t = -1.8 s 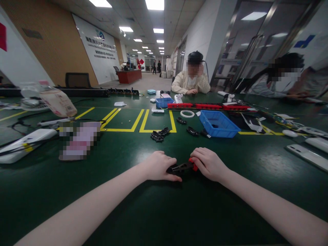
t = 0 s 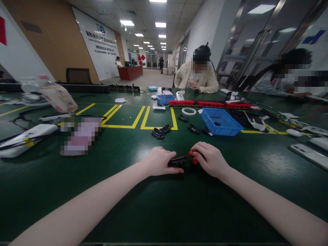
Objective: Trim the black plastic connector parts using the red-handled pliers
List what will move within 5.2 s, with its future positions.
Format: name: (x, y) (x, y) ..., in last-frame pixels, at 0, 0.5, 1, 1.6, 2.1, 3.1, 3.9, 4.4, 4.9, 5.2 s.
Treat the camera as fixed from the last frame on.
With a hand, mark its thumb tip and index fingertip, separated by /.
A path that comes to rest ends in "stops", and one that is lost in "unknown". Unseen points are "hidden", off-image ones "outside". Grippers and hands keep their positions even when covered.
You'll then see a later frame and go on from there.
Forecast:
red-handled pliers: (193, 158) (197, 157) (198, 156) (198, 152) (197, 152) (197, 152) (194, 150) (193, 154) stops
left hand: (183, 173)/(170, 164) (184, 171)/(171, 163) (183, 166)/(171, 165) (184, 171)/(171, 163) (184, 170)/(172, 163) (183, 170)/(171, 163) (181, 169)/(175, 158) stops
right hand: (193, 151)/(192, 155) (197, 149)/(195, 154) (198, 150)/(196, 154) (200, 145)/(198, 150) (200, 143)/(198, 143) (204, 162)/(200, 156) (204, 152)/(193, 145) (198, 153)/(193, 150) (197, 168)/(196, 157) (199, 168)/(194, 159)

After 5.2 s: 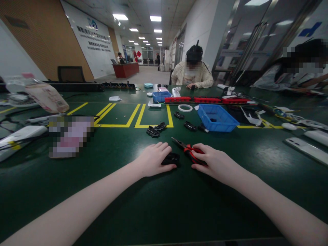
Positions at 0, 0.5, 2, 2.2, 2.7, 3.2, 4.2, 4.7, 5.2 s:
red-handled pliers: (189, 150) (191, 150) (193, 154) (210, 149) (192, 147) (193, 149) (186, 161) (190, 169) (184, 156)
left hand: (176, 166)/(170, 156) (177, 168)/(172, 151) (192, 178)/(196, 162) (180, 164)/(183, 151) (170, 167)/(173, 152) (169, 164)/(173, 154) (201, 166)/(202, 168) (200, 177)/(200, 180) (192, 171)/(192, 159)
right hand: (194, 166)/(189, 157) (190, 156)/(192, 147) (180, 166)/(182, 141) (193, 155)/(198, 134) (193, 154)/(191, 139) (195, 155)/(195, 144) (191, 171)/(187, 158) (195, 192)/(193, 166) (190, 168)/(189, 140)

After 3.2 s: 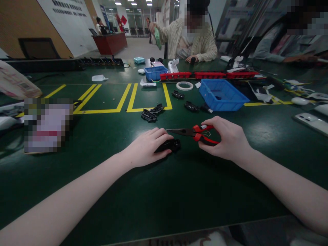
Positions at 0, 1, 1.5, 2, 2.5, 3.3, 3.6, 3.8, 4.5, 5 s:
red-handled pliers: (198, 133) (191, 148) (196, 158) (189, 143) (188, 141) (202, 126) (200, 126) (200, 132) (196, 142) (196, 141)
black plastic connector part: (169, 146) (171, 146) (171, 146) (171, 146) (171, 146) (171, 146) (168, 147) (164, 148) (157, 148) (159, 147)
left hand: (169, 151)/(174, 139) (211, 154)/(211, 155) (209, 166)/(207, 169) (199, 160)/(197, 146) (199, 157)/(203, 146) (173, 155)/(174, 132) (170, 151)/(173, 140) (168, 152)/(170, 141) (166, 154)/(168, 144) (168, 153)/(167, 142)
right hand: (199, 139)/(200, 127) (196, 159)/(191, 144) (205, 186)/(200, 154) (195, 156)/(196, 124) (195, 155)/(194, 128) (204, 133)/(207, 116) (198, 136)/(200, 121) (198, 140)/(197, 126) (198, 150)/(195, 137) (197, 149)/(196, 136)

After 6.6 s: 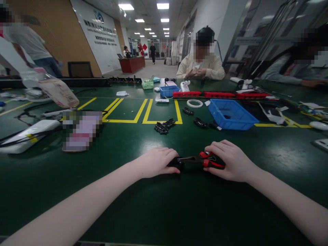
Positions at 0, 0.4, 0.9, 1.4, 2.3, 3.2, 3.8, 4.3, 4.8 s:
red-handled pliers: (205, 160) (203, 160) (207, 160) (205, 159) (203, 155) stops
black plastic connector part: (174, 164) (173, 163) (175, 164) (174, 163) (172, 159) (173, 160) (171, 155) (171, 155) (171, 158)
left hand: (178, 172)/(176, 160) (178, 172)/(176, 160) (179, 174)/(176, 162) (180, 170)/(173, 160) (180, 166)/(171, 159) (186, 176)/(187, 151) unknown

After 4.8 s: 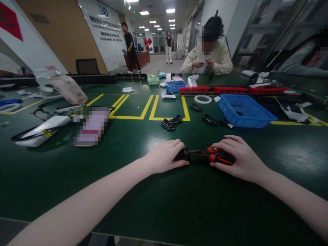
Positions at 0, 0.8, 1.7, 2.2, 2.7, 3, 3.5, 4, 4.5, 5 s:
left hand: (188, 164)/(183, 153) (188, 164)/(194, 144) (188, 165)/(189, 147) (189, 164)/(190, 147) (189, 164)/(190, 148) (189, 164)/(190, 148) (189, 164)/(190, 148) (189, 165)/(189, 150) (189, 166)/(184, 155) (188, 162)/(189, 151)

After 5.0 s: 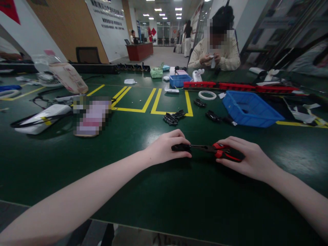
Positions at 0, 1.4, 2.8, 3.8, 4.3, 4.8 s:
red-handled pliers: (218, 150) (221, 149) (230, 132) (228, 131) (226, 133) (225, 132)
black plastic connector part: (180, 148) (181, 147) (175, 142) (178, 144) stops
left hand: (189, 157)/(191, 146) (192, 157)/(195, 148) (214, 155)/(210, 147) (192, 148)/(194, 147) (190, 150)/(192, 150) (186, 148)/(188, 150)
right hand: (218, 160)/(215, 146) (219, 158)/(216, 147) (225, 139)/(227, 130) (224, 135)/(223, 130) stops

